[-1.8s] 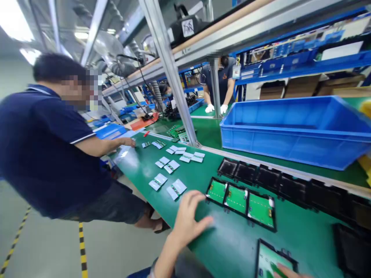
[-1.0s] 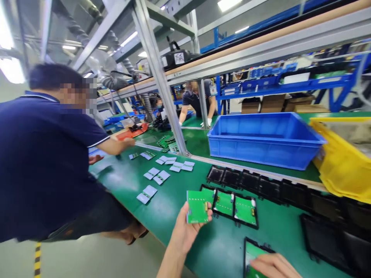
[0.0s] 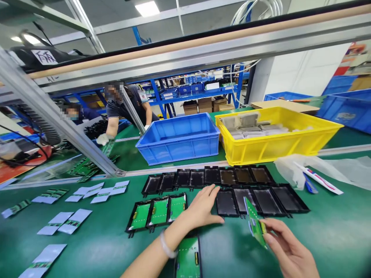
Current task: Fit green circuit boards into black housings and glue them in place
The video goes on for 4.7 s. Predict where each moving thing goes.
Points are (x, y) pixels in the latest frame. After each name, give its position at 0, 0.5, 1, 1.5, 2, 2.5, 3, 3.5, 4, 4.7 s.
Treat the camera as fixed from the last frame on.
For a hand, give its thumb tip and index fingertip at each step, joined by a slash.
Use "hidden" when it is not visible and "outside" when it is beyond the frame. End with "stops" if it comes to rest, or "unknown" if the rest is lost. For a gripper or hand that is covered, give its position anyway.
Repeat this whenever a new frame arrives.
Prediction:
green circuit board: (256, 223) (238, 246) (228, 255) (226, 252) (224, 250) (223, 248) (224, 249) (223, 248) (223, 244) (225, 247)
black plastic housing: (226, 202) (227, 261) (229, 260) (229, 261) (228, 260) (228, 260) (229, 261) (228, 261) (228, 258) (231, 261)
left hand: (222, 226)/(221, 188) outside/(224, 221) outside/(214, 227) outside/(219, 244) outside/(223, 249) outside/(224, 251) outside/(224, 249) outside/(224, 249) (222, 263)/(219, 235) (219, 245)/(218, 226)
right hand: (266, 232)/(261, 226) (258, 252)/(253, 243) (244, 264)/(239, 254) (240, 257)/(235, 253) (238, 256)/(234, 251) (237, 252)/(233, 250) (246, 261)/(235, 252) (246, 259)/(233, 247) (246, 258)/(234, 248) (244, 257)/(234, 251)

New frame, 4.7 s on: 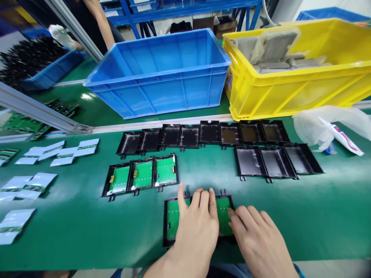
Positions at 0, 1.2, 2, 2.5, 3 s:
green circuit board: (222, 216) (218, 214) (198, 229) (216, 207) (204, 174)
black plastic housing: (222, 216) (218, 214) (199, 229) (216, 208) (205, 174)
black housing with green board: (176, 220) (176, 220) (178, 232) (190, 207) (183, 173)
left hand: (212, 207)/(212, 189) (225, 236)/(225, 223) (204, 263)/(188, 198) (157, 199)/(141, 163) (126, 191)/(102, 162)
right hand: (241, 222)/(229, 214) (226, 241)/(220, 219) (200, 250)/(196, 220) (201, 226)/(194, 210) (194, 186)/(190, 174)

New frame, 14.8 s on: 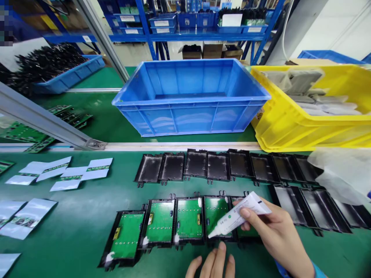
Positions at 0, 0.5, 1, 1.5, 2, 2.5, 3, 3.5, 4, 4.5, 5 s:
white glue tube: (241, 214) (240, 217) (238, 215) (237, 215) (237, 214) (236, 213) (236, 213) (237, 212) (239, 222) (248, 222) (260, 195)
right hand: (240, 208)/(241, 222) (239, 211)/(237, 222) (236, 208)/(239, 225) (236, 208)/(241, 226) (236, 207)/(242, 227) (235, 206)/(242, 226) (235, 206)/(239, 223) (236, 205)/(242, 225) (236, 221)/(235, 224) (245, 216)/(239, 219) (268, 181)/(260, 186)

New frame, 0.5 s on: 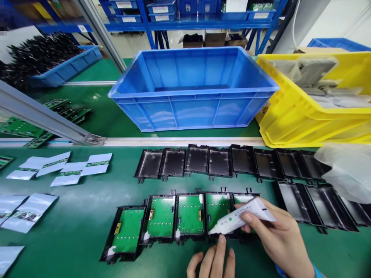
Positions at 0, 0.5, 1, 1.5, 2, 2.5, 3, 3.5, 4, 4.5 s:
white glue tube: (243, 215) (241, 213) (240, 213) (240, 212) (239, 211) (239, 210) (239, 210) (242, 221) (252, 221) (265, 193)
left hand: (233, 272)/(232, 252) outside/(232, 252) outside/(231, 251) outside/(231, 250) (236, 277)/(232, 251) (233, 275)/(232, 251) (236, 277)/(231, 251) (236, 276)/(231, 252) (239, 275)/(230, 250) (238, 272)/(233, 253)
right hand: (242, 209)/(240, 220) (239, 206)/(242, 223) (239, 206)/(244, 224) (239, 204)/(245, 225) (238, 204)/(244, 224) (238, 203)/(242, 221) (238, 203)/(245, 223) (239, 219)/(238, 222) (249, 215)/(243, 218) (274, 179)/(265, 183)

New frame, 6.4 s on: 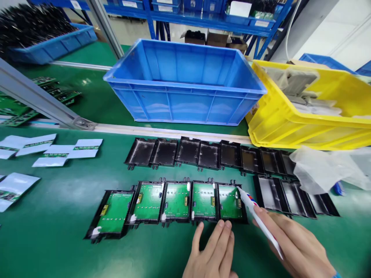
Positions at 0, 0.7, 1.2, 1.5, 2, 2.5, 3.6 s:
right hand: (273, 228)/(262, 211) (274, 232)/(262, 214) (276, 233)/(263, 215) (276, 234)/(264, 217) (277, 233)/(264, 217) (274, 234)/(259, 217) (274, 236)/(263, 218)

